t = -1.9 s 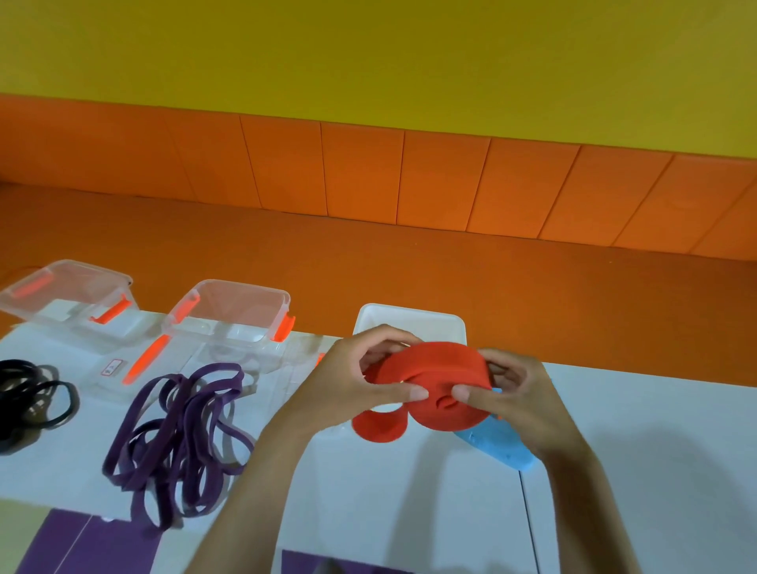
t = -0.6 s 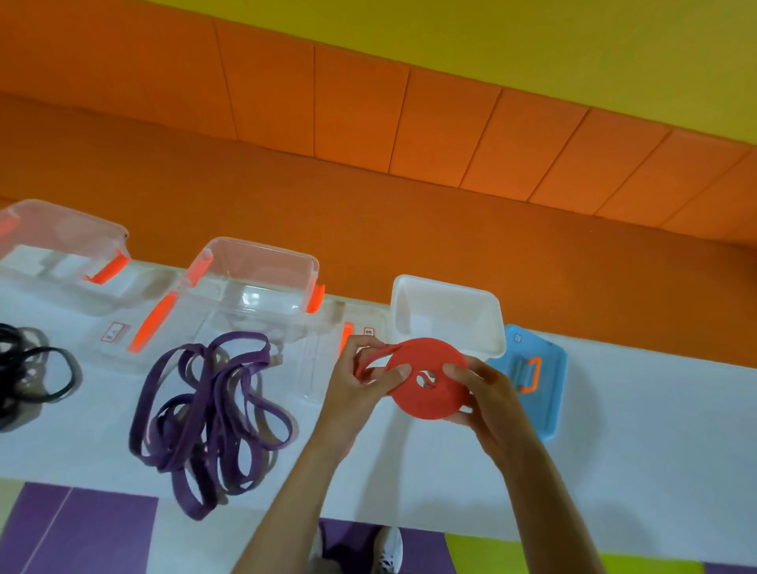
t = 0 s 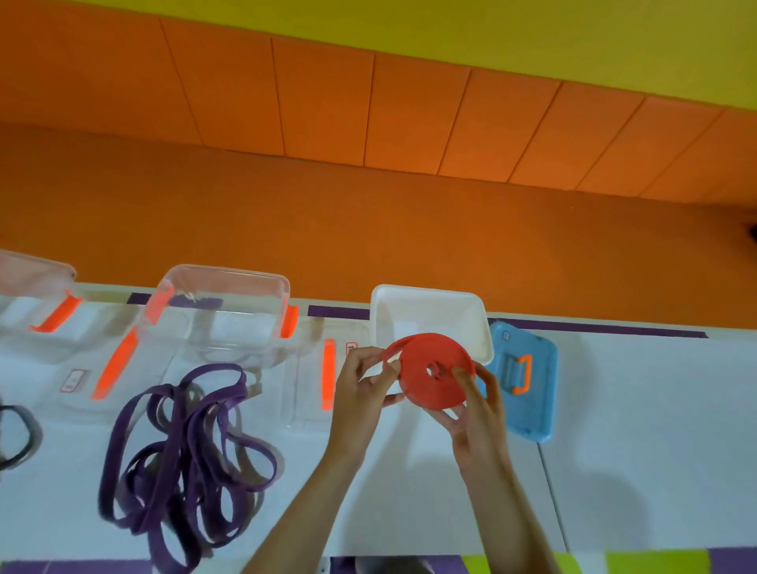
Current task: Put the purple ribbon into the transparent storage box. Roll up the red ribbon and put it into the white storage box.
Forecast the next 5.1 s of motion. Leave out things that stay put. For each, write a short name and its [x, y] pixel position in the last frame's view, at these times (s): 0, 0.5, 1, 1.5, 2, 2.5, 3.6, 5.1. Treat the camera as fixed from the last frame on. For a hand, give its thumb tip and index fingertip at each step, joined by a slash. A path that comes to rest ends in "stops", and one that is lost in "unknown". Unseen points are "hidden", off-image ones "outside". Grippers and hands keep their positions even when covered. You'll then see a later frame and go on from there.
red ribbon: [434, 370] [445, 316] [427, 327] [420, 337] stops
purple ribbon: [160, 467] [160, 467] [160, 467] [160, 467] [160, 467] [160, 467] [160, 467] [183, 457]
purple ribbon: [221, 456] hidden hidden hidden hidden hidden hidden [200, 458]
left hand: [398, 357]/[385, 349] [431, 313]/[416, 308] [415, 323]/[403, 321] [407, 332]/[394, 323] [407, 341]/[396, 329] [409, 335]/[399, 322] [413, 333]/[409, 318] [121, 470]/[119, 465]
right hand: [447, 369]/[461, 360] [460, 316]/[463, 314] [441, 322]/[442, 323] [431, 330]/[433, 338] [434, 329]/[433, 333] [436, 330]/[437, 332] [445, 333]/[444, 331] [234, 488]/[239, 471]

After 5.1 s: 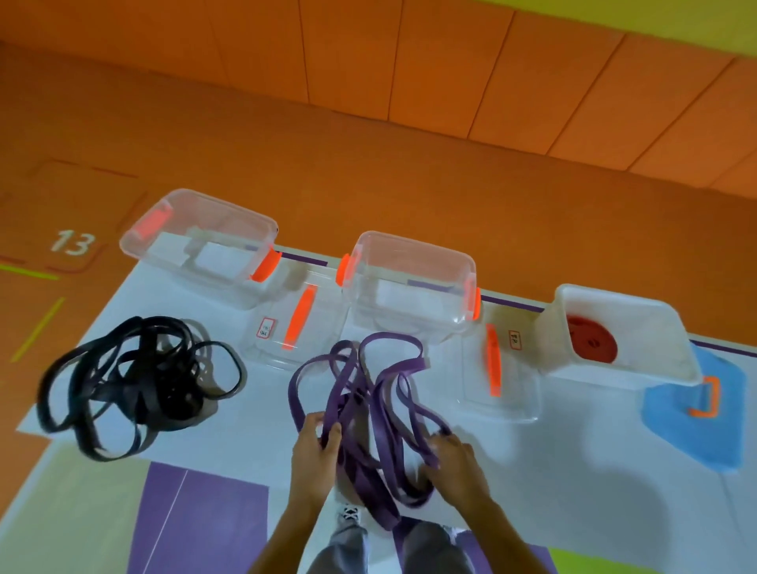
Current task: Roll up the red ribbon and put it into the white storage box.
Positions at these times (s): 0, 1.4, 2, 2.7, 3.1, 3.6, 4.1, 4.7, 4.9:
purple ribbon: [345, 414] [374, 387] [407, 385] [394, 380] [377, 356] [371, 330] [368, 323] [389, 384] [389, 407]
purple ribbon: [400, 426] [407, 467] stops
left hand: [337, 424]/[335, 420] [367, 370]/[366, 373] [444, 435]/[424, 349] [431, 388]/[416, 390] [369, 368]/[357, 357] [332, 314]/[327, 322] [404, 278]/[398, 274] [367, 393]/[380, 357] [434, 404]/[430, 326]
right hand: [427, 459]/[425, 444] [438, 382]/[430, 370] [430, 375]/[424, 348] [439, 357]/[463, 335] [472, 335]/[495, 305] [519, 370]/[517, 359] [453, 413]/[465, 381] [495, 335]/[495, 327] [452, 352]/[460, 344]

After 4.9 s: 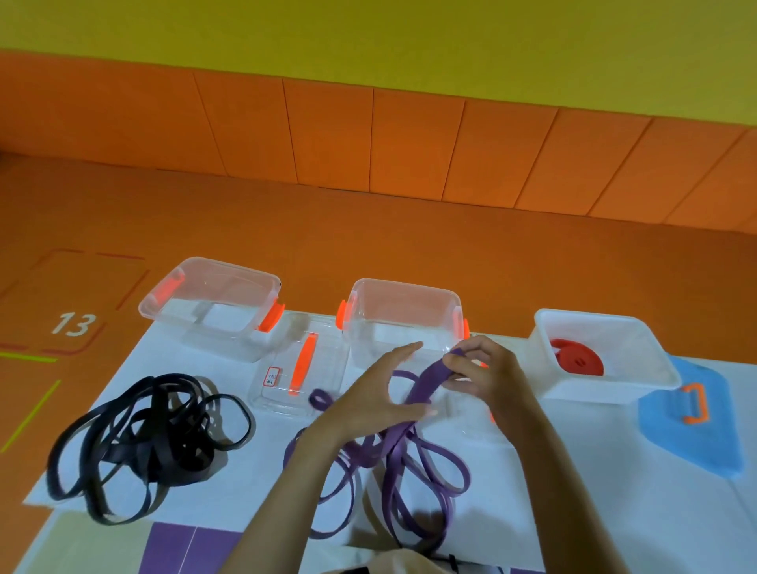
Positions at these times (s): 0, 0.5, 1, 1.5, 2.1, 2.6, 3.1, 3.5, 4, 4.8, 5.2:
purple ribbon: [396, 424] [419, 380] [416, 359] [407, 357] [411, 358] [410, 370] [409, 375] [412, 363] [419, 359] [411, 353] [414, 348]
left hand: [435, 410]/[424, 343] [435, 373]/[433, 352] [422, 356]/[418, 339] [421, 355]/[418, 341] [424, 361]/[420, 347] [431, 373]/[420, 347] [423, 380]/[418, 351] [421, 372]/[413, 344] [432, 361]/[422, 325] [419, 359]/[405, 338] [408, 353]/[400, 332]
right hand: [445, 362]/[451, 355] [442, 359]/[449, 348] [436, 343]/[428, 345] [434, 342]/[420, 348] [432, 341]/[418, 347] [431, 359]/[420, 362] [426, 361]/[416, 369] [432, 355]/[419, 351] [428, 350]/[426, 347] [437, 343]/[425, 344] [438, 335]/[427, 335]

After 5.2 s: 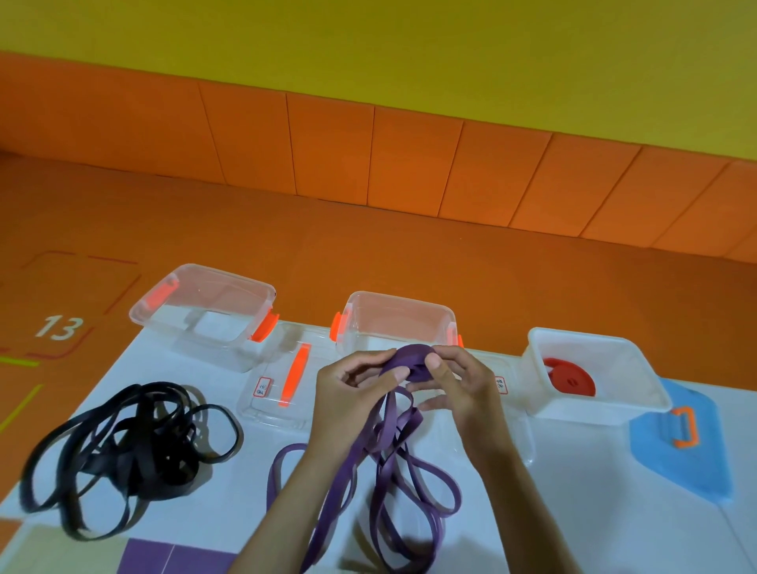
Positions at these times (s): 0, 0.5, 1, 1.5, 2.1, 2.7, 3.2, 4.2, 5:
purple ribbon: [409, 363] [409, 366] [405, 372] [409, 338] [422, 345] [421, 345] [428, 365] [407, 365] [413, 380]
left hand: [403, 368]/[396, 346] [401, 357]/[400, 339] [404, 360]/[395, 349] [405, 344]/[405, 308] [420, 348]/[419, 332] [414, 343]/[413, 326] [426, 364]/[427, 345] [402, 369]/[399, 351] [414, 387]/[406, 365]
right hand: [434, 350]/[423, 350] [417, 365]/[417, 346] [412, 372]/[418, 344] [422, 347]/[421, 326] [438, 344]/[436, 332] [436, 349]/[430, 341] [437, 358]/[436, 359] [423, 376]/[427, 355] [427, 376]/[426, 356]

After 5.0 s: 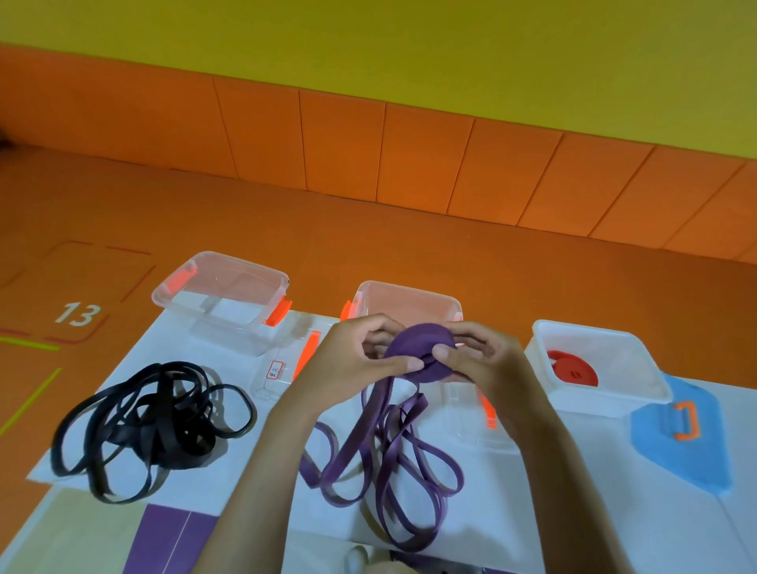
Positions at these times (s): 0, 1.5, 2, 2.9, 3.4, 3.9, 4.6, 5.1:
purple ribbon: [421, 353] [412, 357] [415, 360] [427, 370] [427, 364] [430, 357] [419, 356] [420, 362]
left hand: [422, 359]/[415, 339] [405, 370]/[408, 349] [410, 374]/[404, 360] [417, 378]/[422, 359] [420, 380]/[417, 351] [417, 370]/[418, 353] [409, 366]/[409, 345] [414, 370]/[419, 349]
right hand: [435, 349]/[434, 331] [427, 379]/[423, 344] [422, 379]/[418, 348] [439, 383]/[430, 350] [447, 378]/[441, 348] [437, 371]/[432, 344] [439, 370]/[438, 344] [424, 374]/[422, 348]

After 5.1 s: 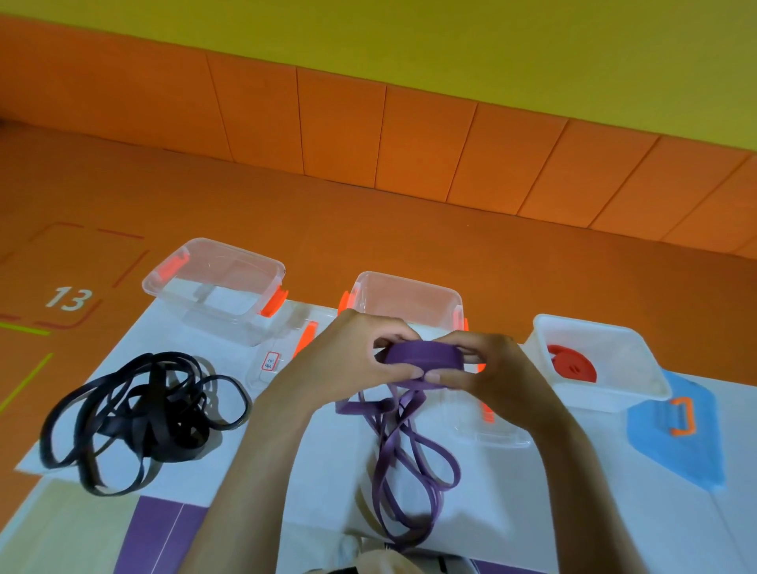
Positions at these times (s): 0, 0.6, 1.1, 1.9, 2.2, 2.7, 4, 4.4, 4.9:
purple ribbon: [422, 362] [418, 362] [422, 397] [421, 409] [418, 396] [419, 381] [432, 377] [442, 379] [435, 359]
left hand: [416, 371]/[421, 349] [404, 376]/[401, 356] [406, 405]/[411, 388] [401, 409]/[407, 389] [400, 400]/[402, 380] [404, 376]/[405, 352] [411, 354]/[409, 332] [415, 345]/[407, 335] [391, 330]/[390, 339]
right hand: [427, 375]/[425, 348] [424, 379]/[421, 350] [414, 409]/[408, 378] [433, 392]/[424, 368] [445, 393]/[436, 362] [438, 386]/[436, 354] [442, 361]/[444, 346] [452, 360]/[456, 359] [449, 348]/[449, 347]

